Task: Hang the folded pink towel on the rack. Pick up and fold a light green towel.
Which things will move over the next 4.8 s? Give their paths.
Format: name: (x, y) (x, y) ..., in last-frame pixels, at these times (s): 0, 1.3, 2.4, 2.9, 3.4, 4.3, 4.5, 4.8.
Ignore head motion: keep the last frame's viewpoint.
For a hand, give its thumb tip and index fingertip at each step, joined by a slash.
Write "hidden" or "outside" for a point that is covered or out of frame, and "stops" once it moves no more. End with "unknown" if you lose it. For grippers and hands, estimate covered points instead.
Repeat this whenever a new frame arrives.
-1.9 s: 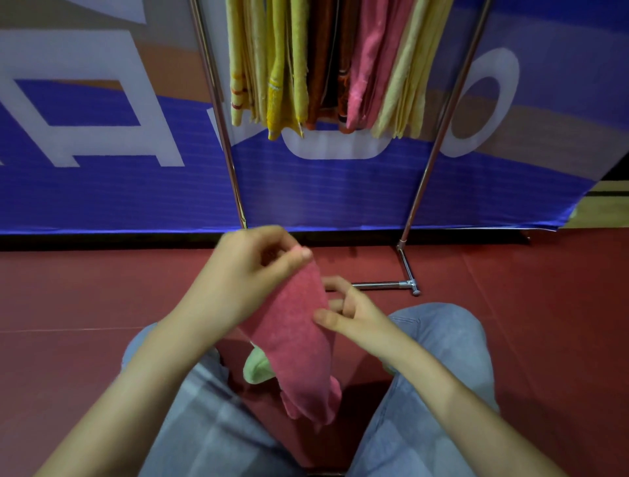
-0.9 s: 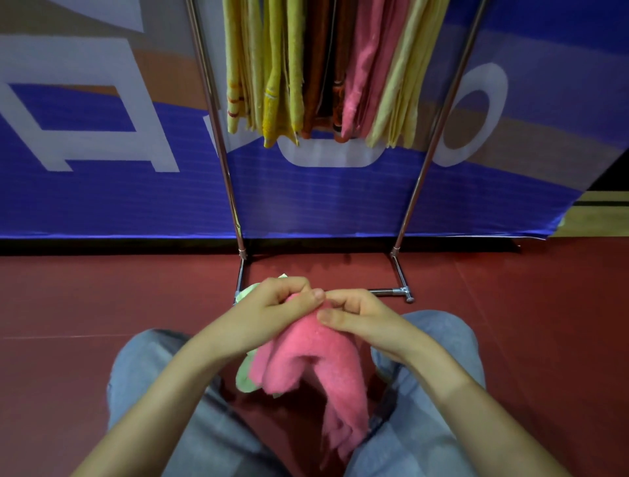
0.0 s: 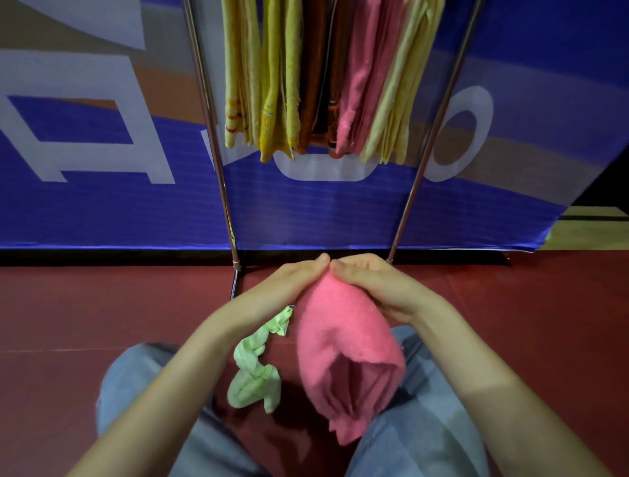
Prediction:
pink towel: (346, 344) (354, 282) hidden hidden hidden (410, 126) stops
left hand: (335, 254)/(354, 283) (359, 178)/(368, 161) unknown
right hand: (329, 269)/(312, 291) (366, 180)/(339, 193) unknown

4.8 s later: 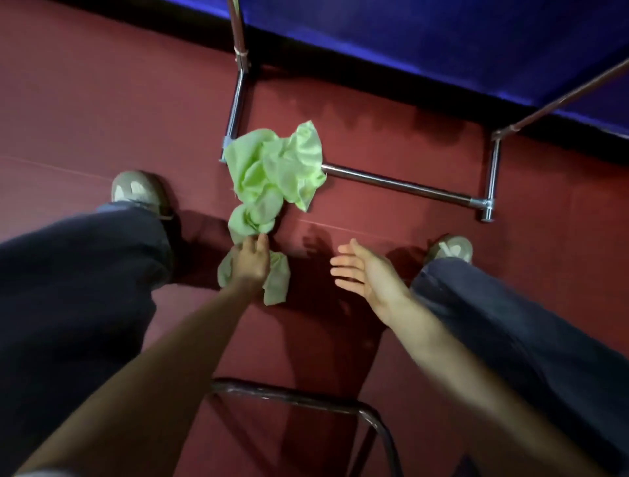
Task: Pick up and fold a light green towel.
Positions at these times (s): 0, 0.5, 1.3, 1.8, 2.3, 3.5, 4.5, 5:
light green towel: (263, 197) (263, 197) (279, 176) outside hidden hidden outside outside
left hand: (246, 236)/(253, 241) (304, 187)/(292, 172) (340, 182)/(337, 187) unknown
right hand: (349, 240)/(334, 248) (345, 243)/(334, 245) (387, 210)/(380, 209) unknown

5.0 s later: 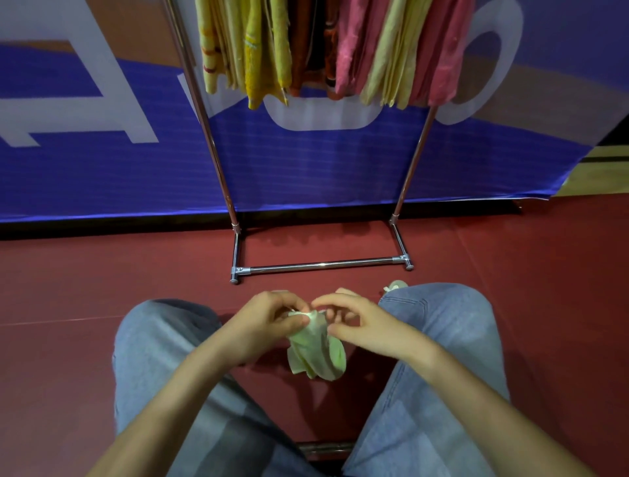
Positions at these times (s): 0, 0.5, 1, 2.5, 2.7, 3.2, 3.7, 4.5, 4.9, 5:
light green towel: (314, 347) (315, 350) (308, 329) (320, 267) (321, 291) (312, 338) (309, 330) (325, 277) (321, 313) (319, 312)
left hand: (313, 317)/(317, 317) (310, 323)/(316, 324) (273, 290)/(275, 295) (256, 174)/(263, 186) (268, 206)/(273, 218) (310, 249)/(318, 261) (308, 265)/(319, 272) (320, 175)/(321, 181) (347, 184)/(334, 202) (344, 185)/(330, 206)
right hand: (324, 326)/(304, 306) (314, 340)/(316, 326) (346, 316)/(350, 321) (396, 155)/(408, 173) (379, 200)/(397, 218) (317, 281)/(305, 268) (331, 284)/(331, 246) (320, 180)/(323, 182) (301, 217)/(323, 230) (299, 220)/(309, 227)

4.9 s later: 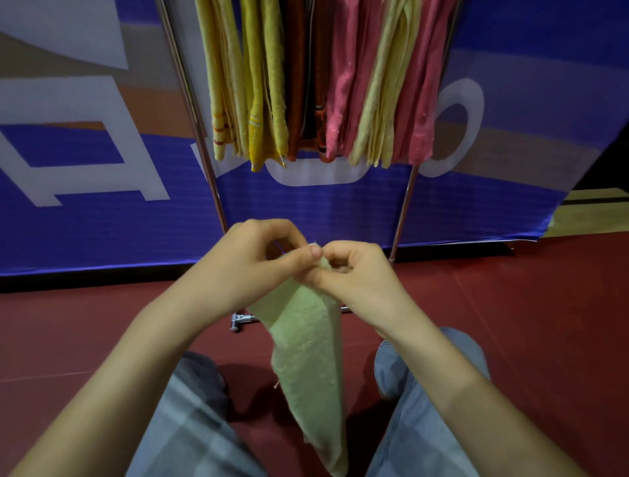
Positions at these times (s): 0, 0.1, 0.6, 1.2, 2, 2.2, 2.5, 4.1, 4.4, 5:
light green towel: (309, 354) (308, 354) (282, 330) (322, 394) (296, 349) (330, 332) (369, 342) hidden hidden hidden
left hand: (326, 246)/(319, 258) (325, 245)/(316, 261) (259, 206)/(251, 223) (335, 312)/(325, 334) (266, 284)/(257, 297) (306, 268)/(321, 288) (335, 224)/(363, 266) unknown
right hand: (292, 270)/(310, 281) (290, 273)/(299, 278) (316, 370)/(314, 370) (309, 351)/(317, 353) (359, 339)/(330, 341) (364, 271)/(330, 284) (363, 254)/(324, 266) unknown

